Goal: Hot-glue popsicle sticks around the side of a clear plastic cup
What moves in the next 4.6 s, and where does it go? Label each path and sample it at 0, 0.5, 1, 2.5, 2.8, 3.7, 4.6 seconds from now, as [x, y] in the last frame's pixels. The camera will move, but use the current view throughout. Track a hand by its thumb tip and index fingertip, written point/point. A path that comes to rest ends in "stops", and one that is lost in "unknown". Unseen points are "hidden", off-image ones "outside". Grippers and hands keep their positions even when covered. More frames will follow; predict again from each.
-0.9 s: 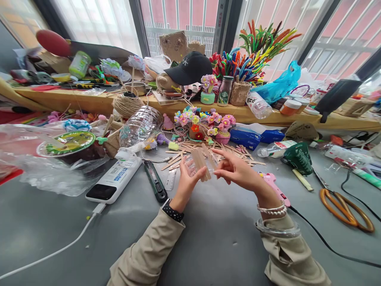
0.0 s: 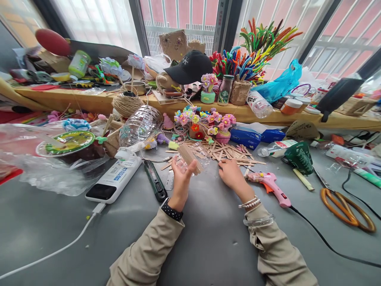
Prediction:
clear plastic cup with popsicle sticks glued on: [189, 158] [191, 158] [194, 160] [201, 165] [201, 165] [194, 161] [193, 161]
wooden popsicle stick: [217, 160] [219, 160] [203, 152] [210, 164] [211, 163] [220, 153] [215, 161]
left hand: [193, 160]/[177, 155] [194, 161]/[178, 155] [197, 161]/[181, 154] [208, 168]/[190, 156] [208, 170]/[189, 155] [199, 163]/[183, 155] [197, 162]/[186, 157]
right hand: [221, 170]/[217, 167] [225, 162]/[220, 161] [210, 168]/[210, 150] [218, 179]/[211, 149] [218, 178]/[212, 148] [221, 167]/[217, 137] [212, 181]/[203, 166]

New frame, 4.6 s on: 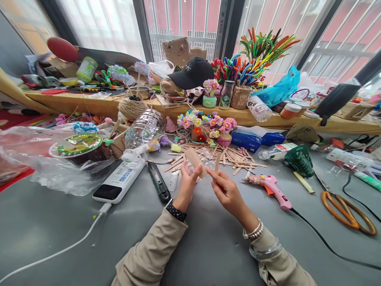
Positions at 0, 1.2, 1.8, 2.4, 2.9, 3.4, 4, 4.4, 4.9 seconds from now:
clear plastic cup with popsicle sticks glued on: [195, 163] [218, 170] [215, 170] [213, 171] [209, 172] [208, 166] [201, 157] stops
wooden popsicle stick: [217, 163] [239, 164] [255, 161] [250, 157] [228, 147] [225, 144] [247, 140] [238, 143] [234, 142]
left hand: [200, 164]/[189, 159] [217, 178]/[216, 155] [213, 177]/[212, 154] [214, 177]/[210, 154] [217, 179]/[200, 151] [216, 177]/[196, 151] [205, 165]/[192, 155] [202, 164]/[191, 156] [198, 162]/[192, 155]
right hand: [214, 183]/[205, 168] [231, 171]/[238, 157] [237, 171]/[233, 162] [223, 171]/[229, 158] [220, 159]/[217, 161] [219, 154]/[220, 161] [239, 147]/[240, 136] [231, 150]/[227, 147] [228, 151]/[224, 150]

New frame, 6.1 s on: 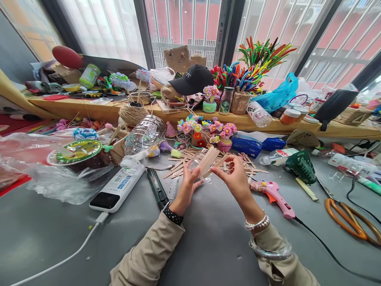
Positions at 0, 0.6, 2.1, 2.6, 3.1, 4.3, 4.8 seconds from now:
clear plastic cup with popsicle sticks glued on: [203, 163] [206, 164] [206, 164] [208, 165] [212, 166] [213, 169] [208, 165]
wooden popsicle stick: [215, 166] [213, 166] [215, 167] [217, 169] [222, 174] [223, 175] [224, 169]
left hand: [198, 167]/[193, 159] [203, 169]/[194, 156] [210, 177]/[194, 157] [211, 179]/[196, 157] [214, 185]/[198, 158] [215, 186]/[199, 159] [201, 169]/[192, 160]
right hand: [212, 167]/[222, 160] [214, 168]/[220, 152] [219, 164]/[222, 154] [227, 160]/[225, 159] [232, 163]/[231, 166] [231, 165]/[231, 166] [232, 161]/[235, 161]

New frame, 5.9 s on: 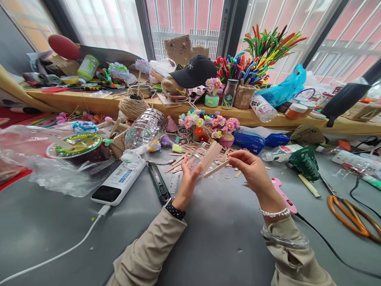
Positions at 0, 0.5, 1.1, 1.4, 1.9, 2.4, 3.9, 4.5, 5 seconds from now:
clear plastic cup with popsicle sticks glued on: [204, 160] [210, 162] [213, 162] [214, 162] [214, 162] [214, 163] [220, 163] [218, 171] [208, 173]
wooden popsicle stick: [217, 168] [219, 169] [221, 166] [222, 165] [223, 165] [221, 166] [226, 167] [226, 173] [214, 172]
left hand: [199, 163]/[190, 156] [202, 163]/[198, 158] [214, 175]/[198, 156] [213, 174]/[198, 155] [214, 175]/[199, 155] [213, 174]/[198, 156] [209, 170]/[203, 159] [219, 184]/[208, 161] [215, 180]/[195, 157]
right hand: [230, 159]/[230, 156] [230, 160]/[232, 154] [229, 157]/[233, 151] [231, 156]/[235, 150] [232, 155]/[236, 148] [231, 156]/[233, 151] [233, 154]/[233, 160] [226, 163]/[228, 165] [213, 171]/[213, 171]

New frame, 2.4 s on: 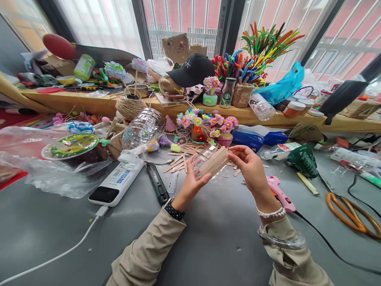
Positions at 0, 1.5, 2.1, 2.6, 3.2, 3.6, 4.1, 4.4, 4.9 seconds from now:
clear plastic cup with popsicle sticks glued on: [212, 162] [218, 162] [216, 171] [206, 173] [205, 173] [210, 174] stops
wooden popsicle stick: [220, 165] [224, 166] [224, 172] [213, 171] [220, 167] [211, 165] [216, 169] [206, 163] [231, 191]
pink hot glue gun: [277, 190] [277, 190] [277, 190] [277, 190] [277, 190] [277, 190] [277, 190] [277, 190] [270, 183]
left hand: [211, 173]/[196, 155] [207, 169]/[202, 158] [218, 183]/[206, 160] [214, 179]/[194, 157] [213, 177]/[191, 154] [200, 168]/[199, 159] [209, 173]/[211, 170] [201, 166]/[203, 163] [221, 192]/[227, 187]
right hand: [229, 155]/[231, 150] [231, 153]/[231, 159] [225, 162]/[226, 164] [211, 170]/[211, 170] [222, 160]/[222, 161] [222, 157]/[220, 160] [227, 171]/[224, 169] [231, 174]/[230, 163] [263, 184]/[276, 180]

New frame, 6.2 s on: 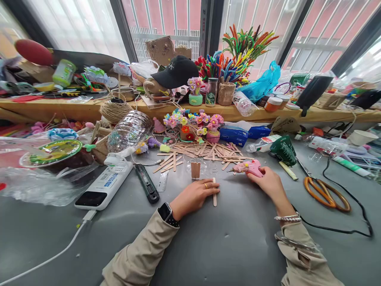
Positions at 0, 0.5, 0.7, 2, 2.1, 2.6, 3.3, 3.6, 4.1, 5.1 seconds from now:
pink hot glue gun: [252, 168] [250, 165] [245, 168] [233, 172] [233, 172] [232, 173] stops
left hand: [209, 193]/[223, 191] [209, 200]/[208, 189] [199, 194]/[199, 190] [205, 188]/[203, 187] stops
right hand: [248, 173]/[255, 172] [246, 172]/[254, 167] [242, 176]/[250, 170] [235, 179]/[241, 177] [235, 179]/[241, 177] [235, 180]/[238, 178] [235, 181]/[237, 177] [234, 181]/[236, 177] stops

